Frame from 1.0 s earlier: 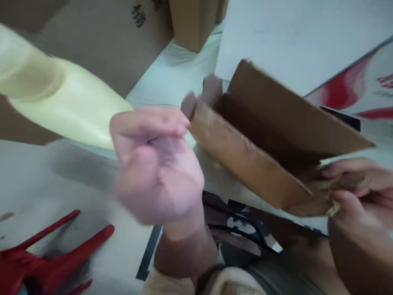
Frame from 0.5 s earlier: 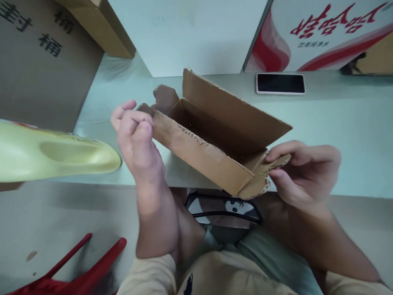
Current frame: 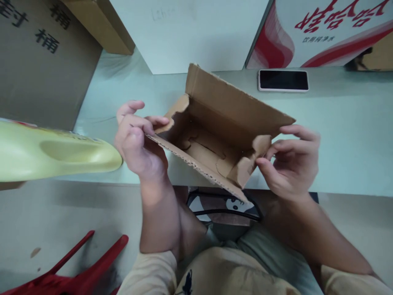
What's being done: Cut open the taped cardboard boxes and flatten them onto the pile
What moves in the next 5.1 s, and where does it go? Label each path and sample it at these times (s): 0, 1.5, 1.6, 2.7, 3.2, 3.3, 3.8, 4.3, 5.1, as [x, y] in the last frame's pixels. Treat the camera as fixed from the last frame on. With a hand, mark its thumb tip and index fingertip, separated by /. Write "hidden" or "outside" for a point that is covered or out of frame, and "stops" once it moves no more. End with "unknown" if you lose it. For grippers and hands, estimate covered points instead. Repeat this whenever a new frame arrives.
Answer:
small brown cardboard box with torn tape: [218, 135] [227, 91] [239, 79] [215, 124] [215, 148] [217, 149] [236, 161] [244, 163] [243, 164]
white utility knife: hidden hidden hidden hidden [256, 137] [256, 138] [358, 114] [315, 154] [271, 162]
left hand: [135, 126]/[153, 137] [177, 113]/[188, 121] [195, 112]/[211, 126] [180, 122]/[157, 92] [193, 116]/[185, 107] [194, 117]/[186, 108] [217, 127]/[209, 114] [225, 130]/[218, 116] [225, 130]/[220, 118]

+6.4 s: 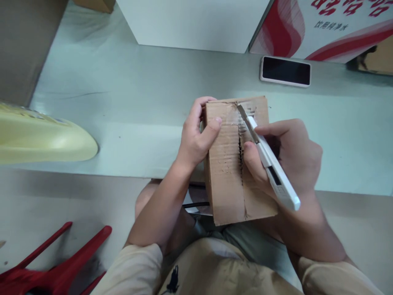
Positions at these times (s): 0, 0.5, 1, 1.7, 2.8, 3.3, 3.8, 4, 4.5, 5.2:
small brown cardboard box with torn tape: [239, 161] [239, 161] [239, 160] [239, 160] [239, 161] [237, 161] [245, 163] [246, 162] [245, 162] [248, 160]
white utility knife: [270, 160] [273, 158] [271, 161] [276, 170] [290, 182] [297, 187] [306, 193] [301, 192] [292, 183] [269, 155]
left hand: [225, 117]/[219, 107] [222, 117]/[218, 106] [221, 119]/[218, 106] [221, 120]/[218, 105] [221, 119]/[218, 107] [220, 124]/[211, 97] [225, 147]/[237, 96] [232, 154]/[245, 104] [222, 143]/[221, 108] [218, 133]/[227, 104]
right hand: [245, 145]/[251, 134] [245, 141]/[253, 134] [244, 146]/[248, 139] [246, 151]/[247, 144] [253, 161]/[263, 158] unknown

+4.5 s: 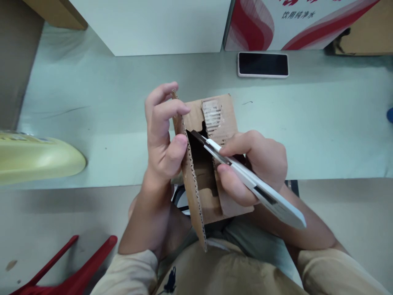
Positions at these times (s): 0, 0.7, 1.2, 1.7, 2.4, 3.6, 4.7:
small brown cardboard box with torn tape: [212, 164] [208, 163] [205, 162] [205, 162] [193, 171] [208, 120] [212, 97]
white utility knife: [251, 180] [234, 154] [228, 158] [232, 167] [240, 117] hidden hidden
left hand: [183, 148]/[185, 113] [174, 140]/[182, 110] [168, 136]/[178, 110] [166, 136]/[176, 110] [145, 122]/[148, 111] unknown
right hand: [223, 164]/[226, 166] [219, 145]/[209, 139] [218, 147]/[212, 156] [220, 153]/[213, 160] [236, 125]/[235, 112] [290, 109]/[231, 105] [250, 143]/[248, 107]

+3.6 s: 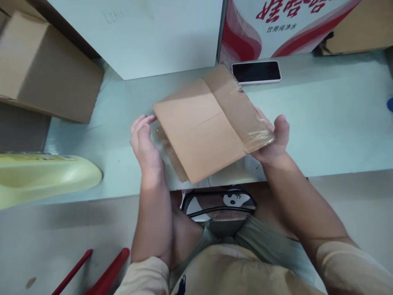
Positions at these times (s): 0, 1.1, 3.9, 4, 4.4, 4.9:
small brown cardboard box with torn tape: [209, 127] [203, 110] [190, 120] [178, 105] [168, 106] [159, 89]
right hand: [282, 111]/[229, 112] [250, 145]/[245, 112] [288, 104]/[264, 118] [291, 109]/[257, 123] [243, 128]/[237, 119] [230, 140]/[234, 147]

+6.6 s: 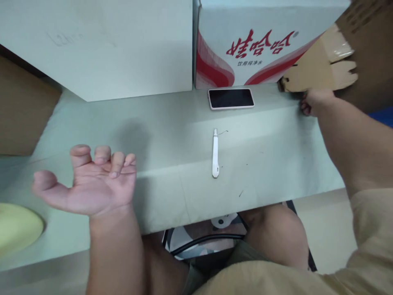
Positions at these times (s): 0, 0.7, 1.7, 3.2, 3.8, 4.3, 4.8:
small brown cardboard box with torn tape: [319, 67] [321, 78] stops
small brown cardboard box with taped seam: [25, 107] [25, 107] [175, 148] [202, 153] [197, 156] [177, 150] [176, 121]
right hand: [301, 77]/[296, 87] [96, 114]/[125, 122] [192, 245]/[168, 259] [250, 205]/[263, 168] [246, 193]/[233, 166] [233, 195]/[224, 152] [218, 203]/[213, 154]

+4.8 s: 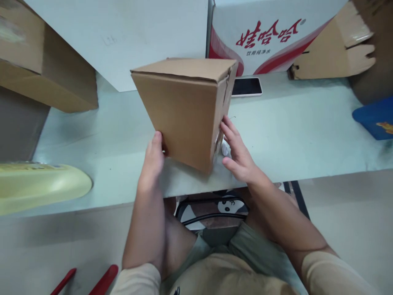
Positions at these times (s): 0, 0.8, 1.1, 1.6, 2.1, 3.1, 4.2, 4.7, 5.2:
small brown cardboard box with taped seam: [187, 111] [194, 129] [187, 131] [187, 130] [188, 129] stops
white utility knife: [225, 148] [225, 148] [225, 148] [225, 132] [227, 137] [238, 196] [213, 203] [216, 206] [218, 211]
left hand: [151, 131]/[169, 131] [162, 131]/[164, 135] [172, 144]/[176, 130] [174, 145]/[177, 129] [175, 145]/[178, 129] [175, 142]/[181, 129] stops
right hand: [221, 163]/[219, 124] [221, 163]/[210, 141] [221, 162]/[209, 148] [216, 148]/[218, 142] [229, 142]/[222, 134] [223, 192]/[216, 188] [198, 196]/[204, 204] [197, 196]/[206, 206] [197, 198]/[210, 209]

